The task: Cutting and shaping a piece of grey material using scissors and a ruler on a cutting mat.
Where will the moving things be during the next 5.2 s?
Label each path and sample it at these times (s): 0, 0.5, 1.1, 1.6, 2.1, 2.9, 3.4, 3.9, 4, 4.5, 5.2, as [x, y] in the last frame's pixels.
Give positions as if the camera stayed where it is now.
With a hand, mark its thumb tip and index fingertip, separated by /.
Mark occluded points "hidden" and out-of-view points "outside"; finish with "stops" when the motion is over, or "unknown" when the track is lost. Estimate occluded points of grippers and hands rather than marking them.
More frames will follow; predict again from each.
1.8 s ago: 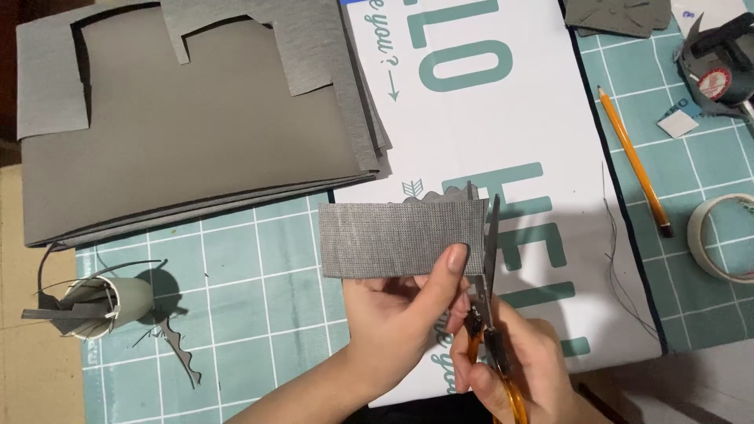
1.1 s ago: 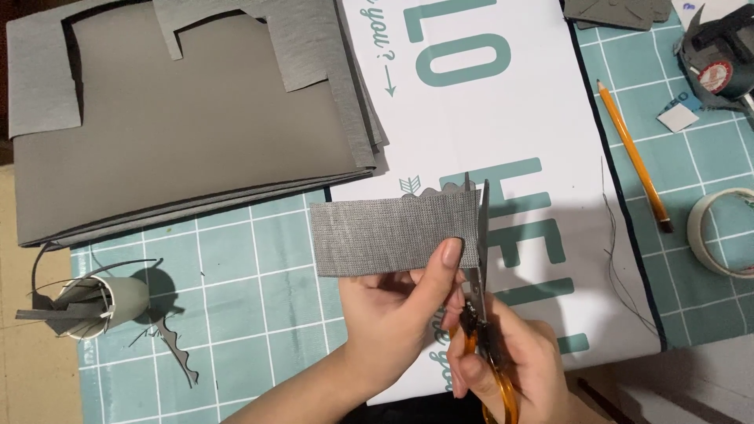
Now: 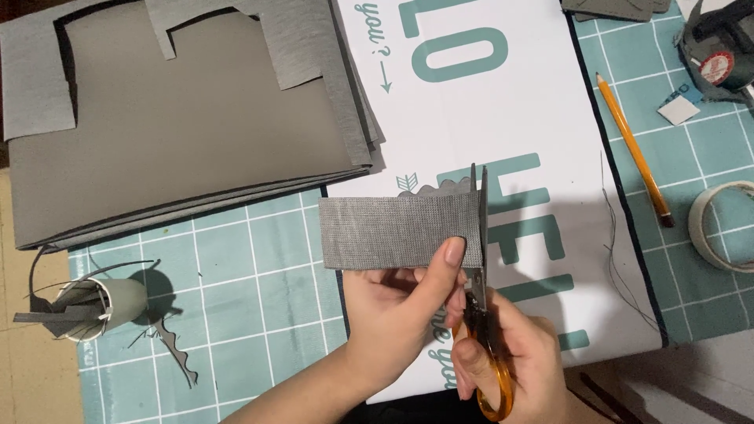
orange-handled scissors: [481, 286] [490, 287] [488, 290] [490, 287] [524, 277] [654, 238] [657, 241] [717, 212] [711, 213] [662, 145] [485, 324]
grey rectangular piece: [401, 232] [414, 235] [413, 237] [418, 236] [437, 234] [472, 229] [473, 228] [515, 213] [513, 214] [518, 262] [409, 189]
left hand: [458, 245]/[451, 282] [466, 250]/[461, 288] [470, 253]/[460, 297] [475, 252]/[465, 293] [487, 252]/[473, 296] [444, 233]/[456, 256] [452, 236]/[458, 257] [377, 211]/[461, 214] [380, 211]/[464, 211] [535, 334]/[521, 323] [447, 238]/[443, 291]
right hand: [456, 339]/[445, 322] [477, 350]/[453, 309] [472, 345]/[453, 322] [466, 332]/[454, 323] [519, 306]/[468, 315] [550, 267]/[583, 243] [547, 270]/[579, 248] [593, 239]/[632, 220] [589, 241]/[626, 219] [567, 222]/[607, 210] [459, 386]/[445, 338]

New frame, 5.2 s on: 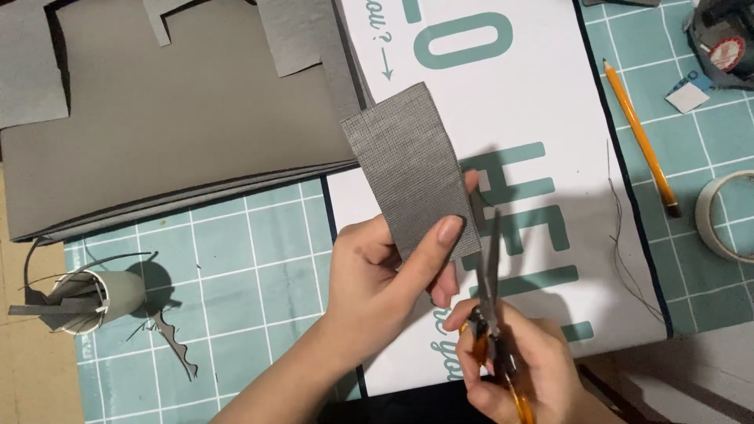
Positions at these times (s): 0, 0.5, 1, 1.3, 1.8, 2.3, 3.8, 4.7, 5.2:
orange-handled scissors: [490, 316] [492, 310] [494, 308] [494, 309] [493, 307] [491, 304] [542, 268] [497, 320] [499, 319]
grey rectangular piece: [413, 177] [418, 178] [419, 177] [419, 177] [418, 176] [421, 178] [453, 234] [453, 239] [455, 243]
left hand: [453, 227]/[448, 282] [458, 235]/[432, 293] [461, 236]/[436, 288] [462, 236]/[434, 295] [462, 236]/[437, 291] [464, 235]/[438, 284] [444, 223]/[384, 270] [442, 226]/[405, 281] [446, 230]/[409, 282]
right hand: [465, 379]/[449, 330] [478, 376]/[461, 340] [479, 377]/[463, 339] [480, 369]/[463, 342] [471, 360]/[464, 343] [467, 358]/[463, 345] [479, 330]/[507, 304] [471, 361]/[461, 340] [474, 363]/[470, 359]

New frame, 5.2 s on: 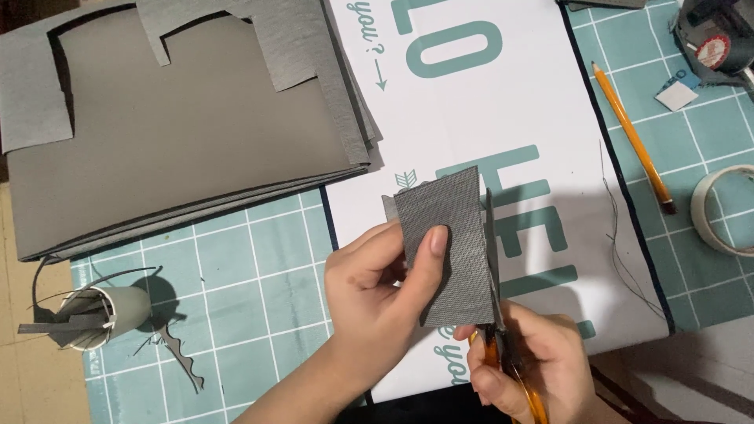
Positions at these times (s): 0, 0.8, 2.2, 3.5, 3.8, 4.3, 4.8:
orange-handled scissors: [496, 320] [494, 314] [505, 300] [510, 298] [509, 292] [513, 288] [702, 222]
grey rectangular piece: [448, 247] [447, 246] [460, 261] [464, 268] [467, 270] [472, 270] [500, 317]
left hand: [439, 234]/[405, 287] [438, 233]/[404, 285] [455, 244]/[406, 294] [457, 248]/[414, 297] [460, 248]/[406, 297] [465, 251]/[415, 298] [514, 299]/[443, 320]
right hand: [472, 364]/[470, 361] [467, 351]/[460, 335] [474, 339]/[462, 296] [475, 341]/[461, 299] [478, 340]/[469, 292] [482, 337]/[473, 305] [551, 283]/[611, 247]

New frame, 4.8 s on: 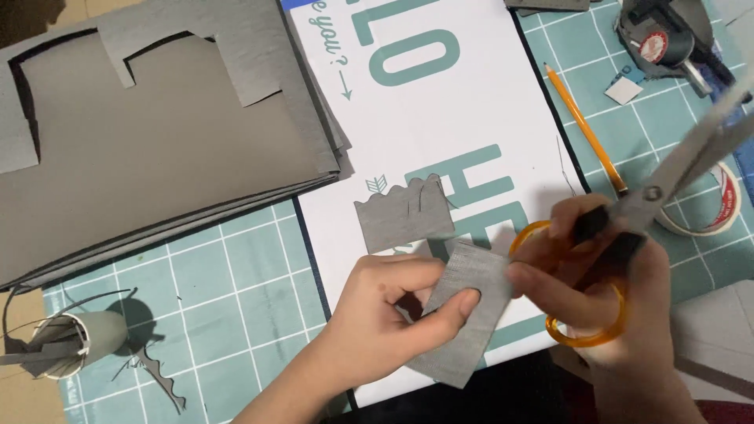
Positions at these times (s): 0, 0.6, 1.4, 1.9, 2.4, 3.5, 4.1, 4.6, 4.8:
orange-handled scissors: [636, 210] [636, 222] [492, 288] [492, 286] [491, 282] [501, 273] [598, 239] [598, 174] [580, 210]
grey rectangular piece: [463, 313] [472, 235] [387, 223] [395, 225] [398, 226] [401, 226] [418, 222] [467, 268] [437, 241]
left hand: [473, 294]/[408, 321] [461, 302]/[437, 186] [395, 234]/[399, 259] [404, 239]/[405, 256] [408, 241]/[408, 255] [409, 239]/[411, 259] [415, 232]/[423, 233] [466, 281]/[464, 281] [443, 256]/[434, 258]
right hand: [510, 277]/[561, 238] [547, 223]/[576, 221] [462, 338]/[466, 327] [463, 333]/[466, 324] [461, 326]/[466, 326] [470, 306]/[473, 316] [501, 272]/[524, 242] [513, 235]/[539, 216] [516, 264]/[516, 218]

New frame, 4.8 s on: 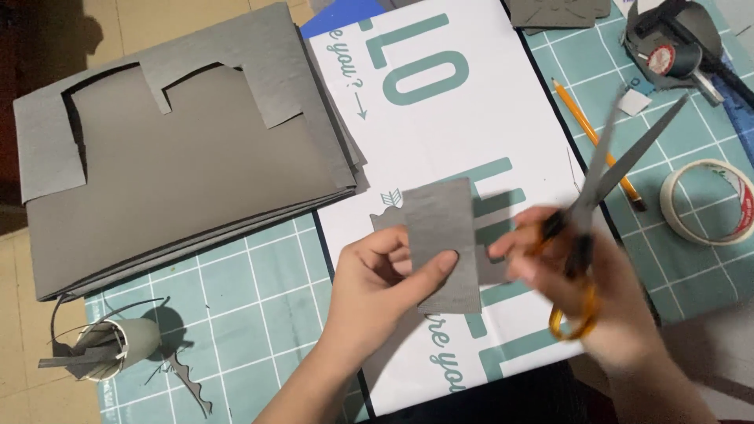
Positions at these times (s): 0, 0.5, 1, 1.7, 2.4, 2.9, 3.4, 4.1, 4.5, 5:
orange-handled scissors: [582, 214] [499, 273] [499, 257] [472, 256] [459, 254] [457, 254] [458, 252] stops
grey rectangular piece: [443, 246] [419, 227] [370, 193] [372, 198] [396, 216] [390, 215] [391, 218] stops
left hand: [448, 260]/[440, 262] [430, 243]/[419, 222] [377, 207]/[325, 171] [384, 214]/[321, 187] [411, 235]/[340, 198] [414, 232]/[319, 186] stops
right hand: [521, 268]/[521, 224] [465, 322]/[462, 269] [465, 298]/[455, 263] [450, 295]/[439, 292] [435, 291]/[433, 291] [428, 296]/[432, 295] [432, 296]/[435, 297] [433, 296]/[438, 304] [430, 297]/[433, 304] [437, 286]/[438, 305]

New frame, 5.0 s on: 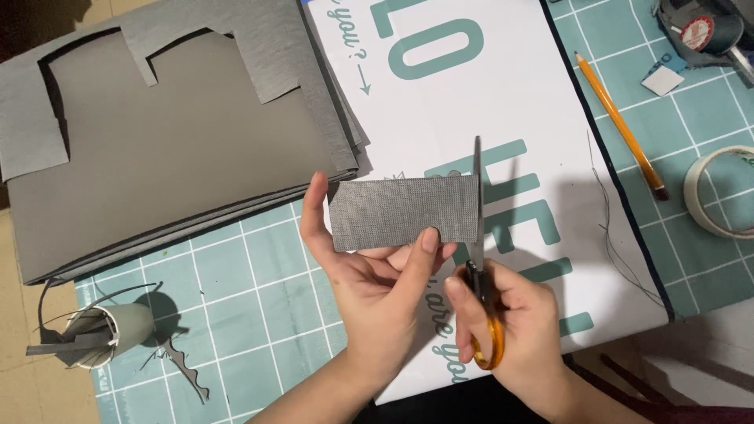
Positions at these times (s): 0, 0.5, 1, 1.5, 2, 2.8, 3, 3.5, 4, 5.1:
orange-handled scissors: [478, 251] [561, 218] [573, 185] [597, 234] stops
grey rectangular piece: [404, 213] [343, 188] [379, 237] [352, 229] [333, 214] [445, 140] [439, 122] [438, 144] [447, 151] [489, 197]
grey scalloped-edge piece: [445, 174] [445, 174] [445, 174] [404, 231] [446, 182] [489, 147] [500, 136] [477, 142] [469, 133] [480, 158]
left hand: [428, 234]/[325, 178] [359, 209]/[264, 146] [379, 229]/[360, 211] [326, 225]/[344, 209] [313, 220]/[321, 202] [414, 161]/[458, 155] [408, 141]/[445, 127] [446, 101]/[402, 85] [434, 130]/[415, 116] [434, 210]/[413, 216]
right hand: [448, 283]/[448, 302] [514, 255]/[530, 225] [572, 231]/[605, 209] [402, 237]/[393, 185] [462, 181]/[463, 168] [468, 85]/[449, 99] [445, 47]/[455, 106] [493, 146]/[498, 136] [476, 144]/[498, 134] [548, 201]/[575, 154]

